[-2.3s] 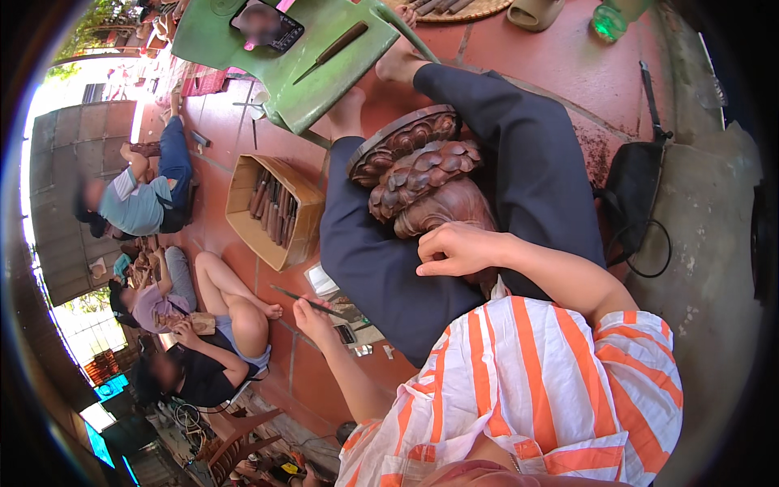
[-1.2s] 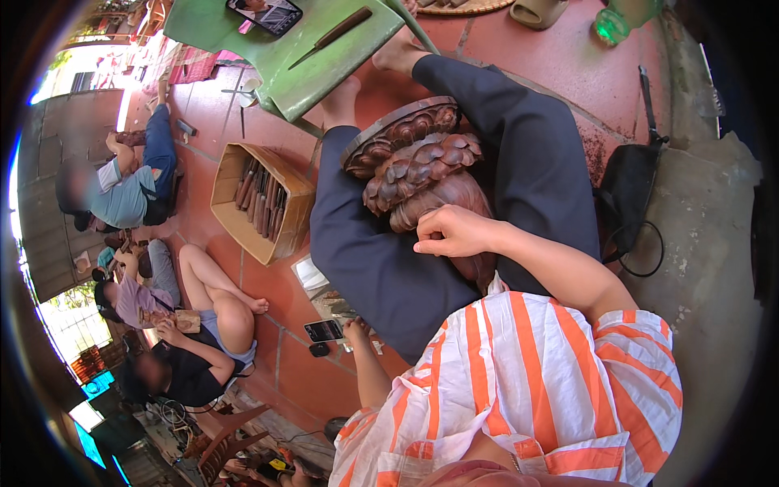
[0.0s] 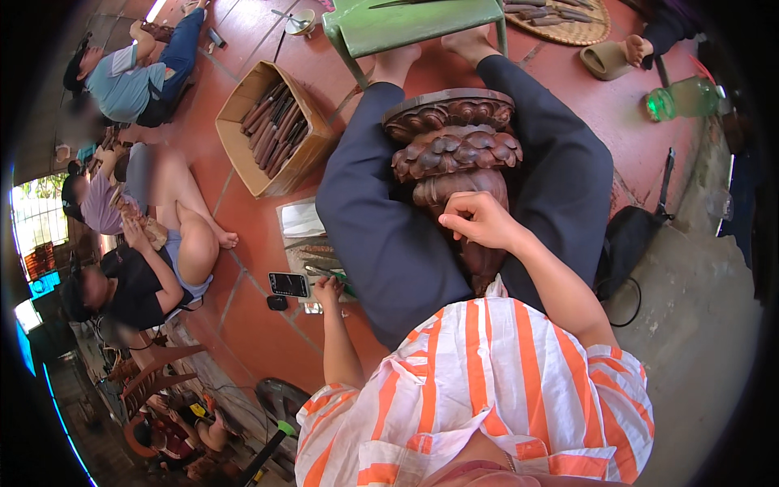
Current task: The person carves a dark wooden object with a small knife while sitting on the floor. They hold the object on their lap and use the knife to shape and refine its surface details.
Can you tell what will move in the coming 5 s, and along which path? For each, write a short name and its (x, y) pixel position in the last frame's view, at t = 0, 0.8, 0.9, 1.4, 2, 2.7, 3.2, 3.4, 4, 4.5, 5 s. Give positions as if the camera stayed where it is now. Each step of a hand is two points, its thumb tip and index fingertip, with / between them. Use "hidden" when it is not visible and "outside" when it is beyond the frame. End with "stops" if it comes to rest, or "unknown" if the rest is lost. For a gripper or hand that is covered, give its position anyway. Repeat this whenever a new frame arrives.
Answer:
dark carved wooden statue: (460, 170) (460, 170) (460, 170) (460, 170) (460, 170) (460, 170) (460, 170) (460, 170) (460, 170) (443, 163) (447, 163)
long pointed steel carving knife: hidden hidden hidden (336, 258) (334, 253) (311, 239) (488, 177) (488, 169) (492, 177) (498, 173) (497, 174)
left hand: (332, 276)/(326, 275) (334, 274)/(327, 274) (334, 275)/(328, 275) (332, 274)/(327, 275) (344, 247)/(338, 255) (315, 241)/(316, 244) (454, 201)/(455, 192) (445, 187)/(450, 181) (443, 182)/(435, 172) (396, 114)/(386, 106) (400, 113)/(387, 112)
right hand: (441, 219)/(453, 228) (446, 218)/(450, 218) (453, 221)/(449, 209) (453, 206)/(453, 208) (458, 205)/(457, 208) (442, 212)/(442, 215) (465, 177)/(447, 181) (470, 168)/(455, 176) (450, 182)/(450, 187) stops

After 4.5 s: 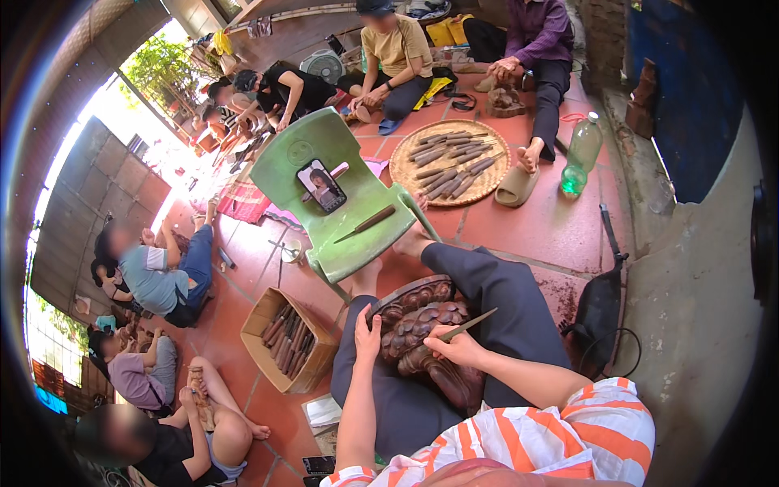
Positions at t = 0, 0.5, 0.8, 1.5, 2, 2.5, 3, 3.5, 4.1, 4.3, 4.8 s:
long pointed steel carving knife: (460, 329) (462, 329) (461, 327) (465, 328) (491, 311) (478, 320) (466, 320) (475, 309) (473, 310) (468, 320) (469, 316)
right hand: (424, 340)/(430, 348) (425, 344)/(430, 349) (426, 342)/(432, 344) (431, 347)/(435, 350) (445, 316)/(448, 321) (438, 324)/(443, 327) (423, 332)/(428, 330) stops

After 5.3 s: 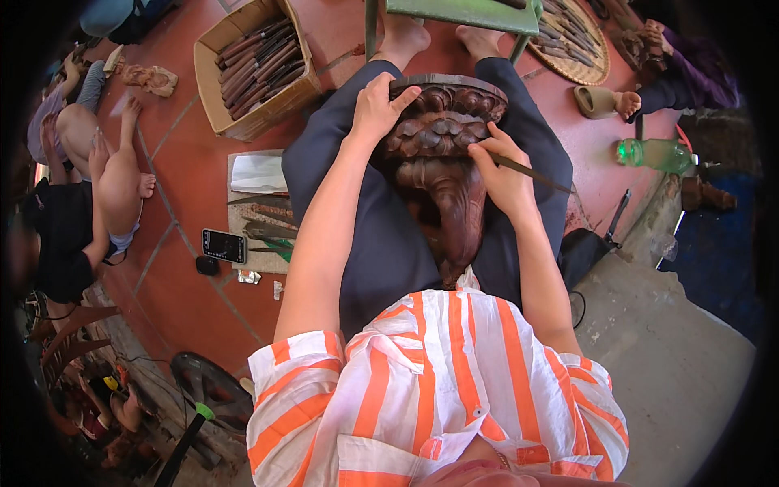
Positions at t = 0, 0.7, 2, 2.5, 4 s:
long pointed steel carving knife: (526, 170) (532, 167) (544, 166) (536, 149) hidden
right hand: (473, 147)/(475, 144) (476, 143)/(478, 143) (489, 141)/(483, 144) (482, 136)/(478, 144) (500, 95)/(496, 102)

